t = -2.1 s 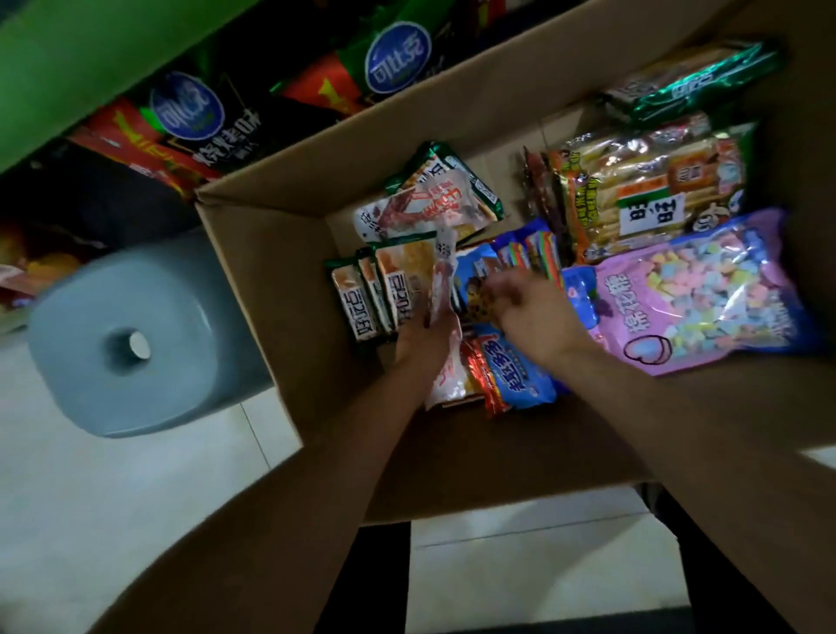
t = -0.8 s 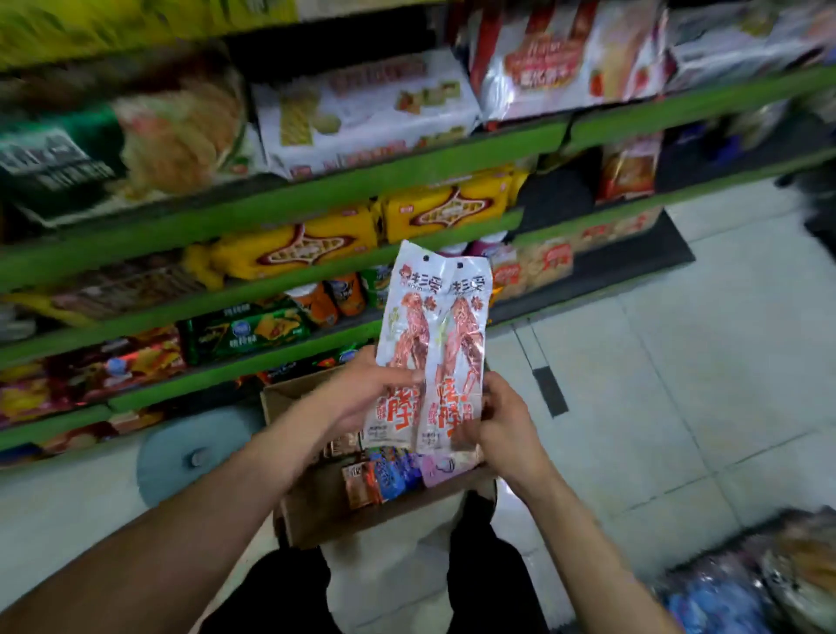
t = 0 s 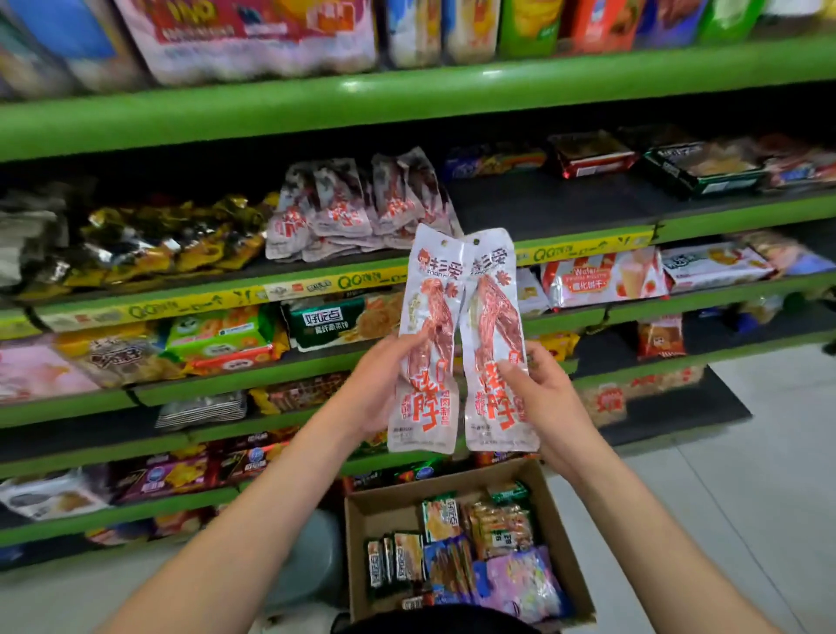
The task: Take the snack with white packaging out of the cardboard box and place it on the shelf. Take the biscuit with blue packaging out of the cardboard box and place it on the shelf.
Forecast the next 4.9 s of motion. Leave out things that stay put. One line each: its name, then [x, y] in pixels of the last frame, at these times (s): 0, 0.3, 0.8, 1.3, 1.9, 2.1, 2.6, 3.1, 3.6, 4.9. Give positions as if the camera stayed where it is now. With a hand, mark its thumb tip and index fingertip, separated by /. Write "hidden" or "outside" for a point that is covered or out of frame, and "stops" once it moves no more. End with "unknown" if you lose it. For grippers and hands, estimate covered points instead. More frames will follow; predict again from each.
white snack pouch with red print: [428, 340] [389, 315] [354, 305] [347, 303] [309, 257] [301, 231] [305, 194] [306, 201] stops
white snack pouch with red print: [496, 340] [464, 321] [431, 300] [424, 299] [397, 198] [383, 184] [377, 195] stops
left hand: [426, 335]/[438, 345] [381, 305]/[405, 313] [340, 289]/[366, 295] [337, 280]/[359, 284] [306, 247]/[309, 237] [296, 214]/[286, 208] [309, 177]/[304, 177] [299, 206]/[297, 204] [376, 309]/[382, 299] [440, 589]/[441, 584]
right hand: [496, 358]/[494, 348] [467, 340]/[465, 327] [437, 318]/[432, 307] [431, 312]/[425, 303] [376, 218]/[390, 190] [355, 173]/[377, 162] [400, 207]/[403, 196] [396, 215]/[391, 196] [433, 309]/[430, 291] [486, 583]/[487, 576]

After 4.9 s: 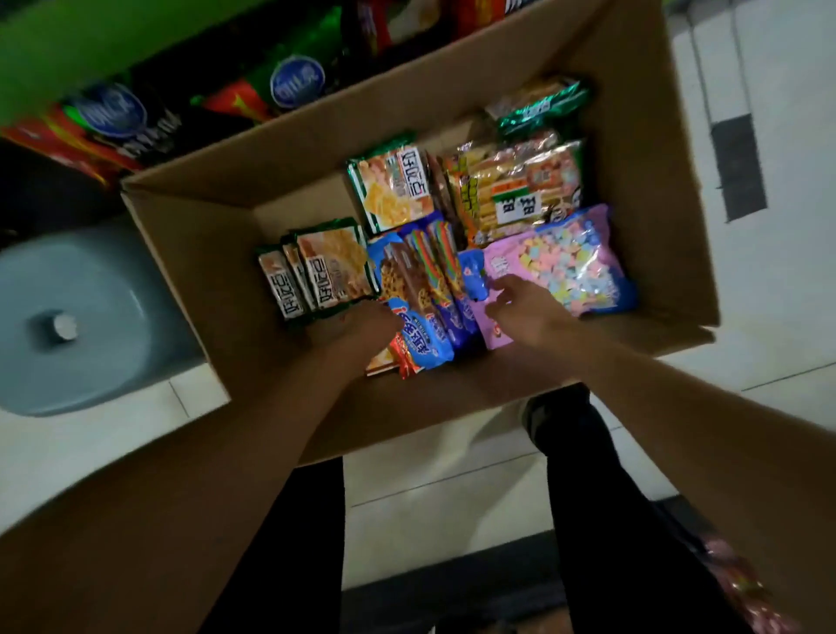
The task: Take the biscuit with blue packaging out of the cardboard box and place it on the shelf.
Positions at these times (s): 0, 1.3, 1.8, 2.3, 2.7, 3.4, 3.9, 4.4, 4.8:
left hand: [396, 323]/[395, 323] [553, 209]/[551, 225] unknown
right hand: [485, 305]/[487, 288] [561, 248]/[516, 248] unknown

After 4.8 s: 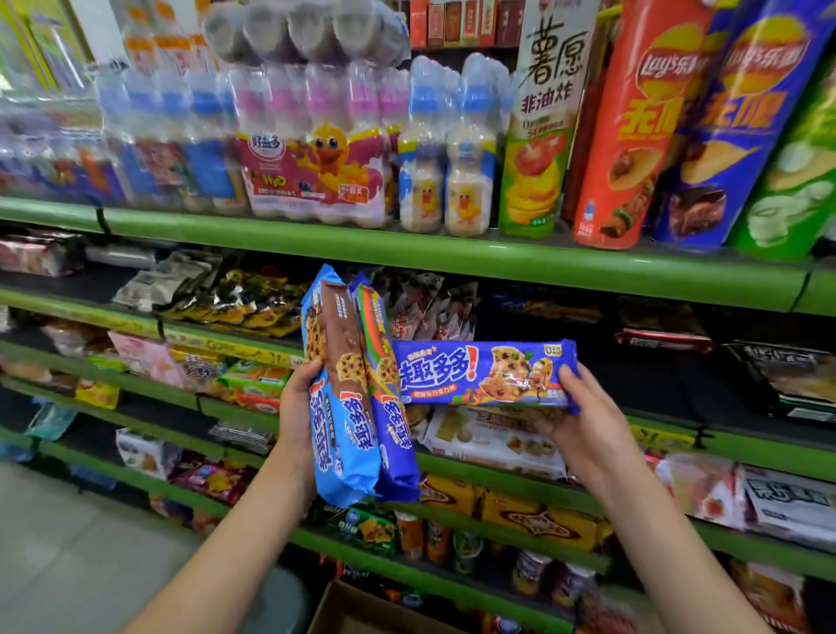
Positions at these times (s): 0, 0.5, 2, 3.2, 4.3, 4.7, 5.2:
dark blue cookie pack with rainbow stripe: [481, 374] [486, 386] [529, 373] [517, 369] stops
dark blue cookie pack with rainbow stripe: [384, 390] [395, 382] [457, 414] [420, 398] [437, 392] [437, 387] [434, 385]
light blue and brown cookie pack: [338, 387] [350, 383] [415, 399] [380, 380] [398, 375] [399, 370] [393, 368]
dark blue cookie pack: [546, 309] [546, 309] [546, 309] [536, 303] [536, 303] [536, 298] [530, 303]
left hand: [337, 361]/[362, 358] [345, 358]/[371, 354] [417, 388]/[435, 380] [399, 347]/[413, 363] [411, 355]/[418, 358] [411, 349]/[416, 352] [409, 340]/[417, 352]
right hand: [557, 368]/[546, 358] [560, 378]/[544, 366] [577, 338]/[563, 348] [582, 332]/[575, 282] [586, 333]/[569, 294] [582, 327]/[571, 282] [568, 304]/[560, 297]

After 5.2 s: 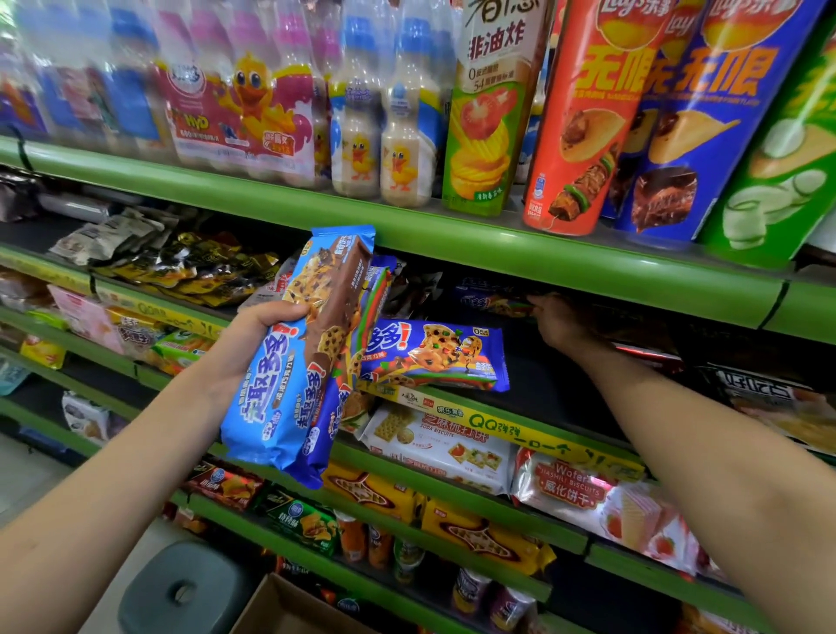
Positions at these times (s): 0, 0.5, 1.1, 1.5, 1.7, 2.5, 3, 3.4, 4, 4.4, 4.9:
dark blue cookie pack with rainbow stripe: [426, 354] [429, 335] [458, 365] [460, 369] [457, 369] [498, 328] [493, 322] [494, 316] [493, 314] [481, 304] [481, 304]
dark blue cookie pack with rainbow stripe: [347, 373] [346, 366] [323, 359] [334, 365] [336, 366] [317, 362] [315, 359] [315, 357] [344, 362] [369, 379] [457, 353]
light blue and brown cookie pack: [300, 348] [296, 343] [274, 339] [287, 343] [288, 344] [267, 341] [267, 337] [267, 333] [296, 343] [326, 364] [322, 358]
left hand: [318, 316]/[337, 335] [304, 322]/[341, 331] [278, 314]/[296, 313] [290, 317]/[322, 327] [290, 316]/[325, 326] [276, 308]/[288, 319] [272, 305]/[290, 319] [271, 304]/[295, 317] [300, 316]/[325, 329] [342, 338]/[366, 356] [329, 324]/[346, 342]
right hand: [535, 305]/[529, 298] [488, 307]/[465, 330] [537, 376]/[527, 368] [536, 380]/[528, 373] [535, 378]/[527, 370] [544, 328]/[551, 329] [502, 344]/[504, 324] [522, 337]/[505, 311] [493, 323]/[498, 296] [327, 378]/[340, 364] [437, 343]/[443, 337]

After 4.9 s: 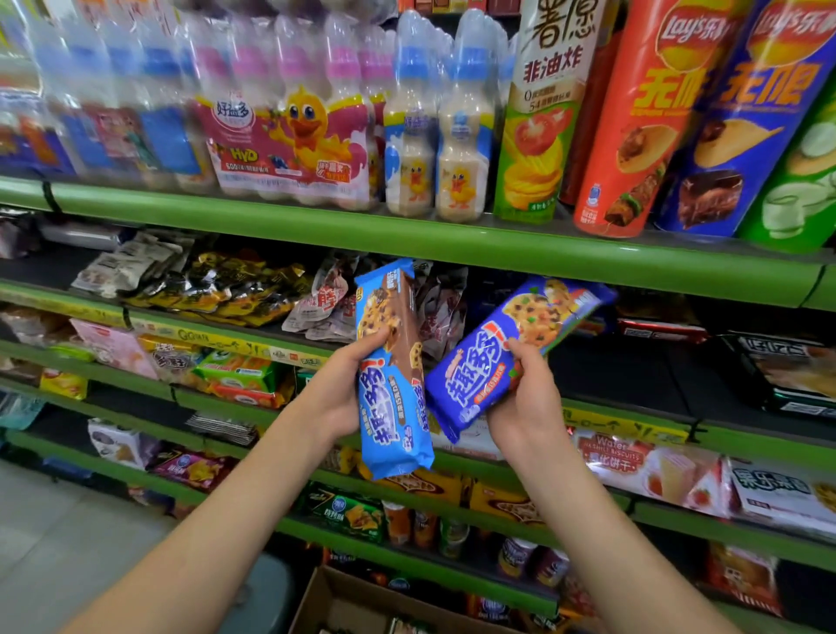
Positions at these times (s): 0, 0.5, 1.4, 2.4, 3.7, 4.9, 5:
dark blue cookie pack with rainbow stripe: [512, 350] [496, 355] [499, 353] [503, 350] [529, 332] hidden hidden
light blue and brown cookie pack: [392, 370] [380, 367] [380, 362] [382, 358] [381, 359] [504, 343] [508, 342]
left hand: [396, 338]/[409, 352] [379, 335]/[397, 348] [377, 327]/[396, 338] [381, 323]/[395, 336] [388, 322]/[404, 330] [415, 346]/[427, 343] [423, 349]/[431, 346]
right hand: [495, 344]/[493, 336] [506, 359]/[498, 355] [558, 353]/[552, 345] [559, 350]/[553, 343] [550, 349]/[572, 325] [571, 339]/[569, 327] [577, 346]/[574, 336]

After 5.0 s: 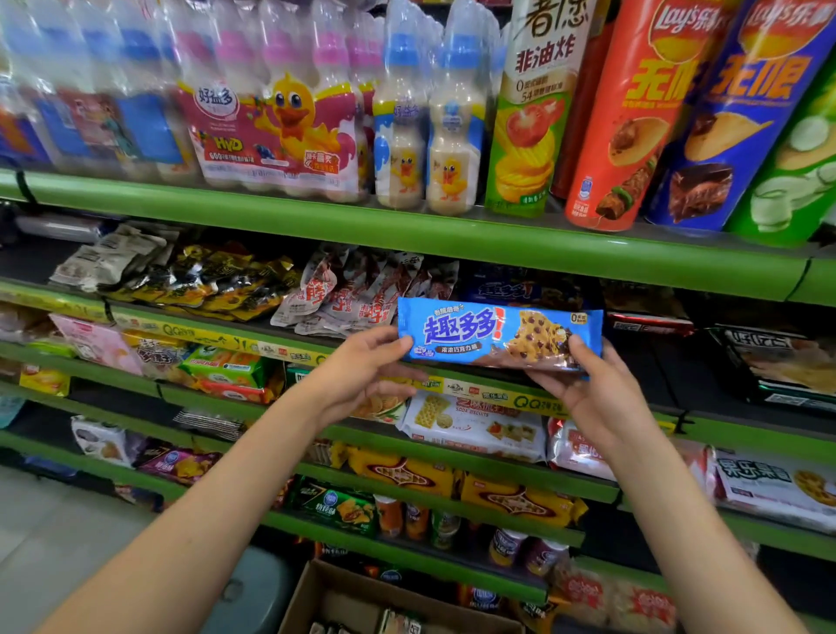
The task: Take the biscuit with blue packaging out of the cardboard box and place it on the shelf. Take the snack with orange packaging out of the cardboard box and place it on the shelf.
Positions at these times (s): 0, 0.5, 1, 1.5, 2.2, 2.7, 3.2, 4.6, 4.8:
light blue and brown cookie pack: [499, 336] [510, 346] [505, 354] [511, 363] [532, 362] [529, 354] [527, 356] [519, 344] hidden
left hand: [414, 344]/[422, 340] [413, 349]/[420, 354] [408, 352]/[412, 359] [415, 359]/[418, 366] [465, 351]/[461, 335] [462, 354]/[460, 329] [479, 382]/[487, 338] [345, 543]/[348, 534] outside
right hand: [567, 340]/[565, 329] [581, 346]/[578, 336] [604, 351]/[577, 346] [609, 363]/[584, 361] [591, 374]/[603, 355] [588, 376]/[593, 359] [563, 390]/[569, 355] [418, 528]/[416, 518] [399, 618]/[397, 610]

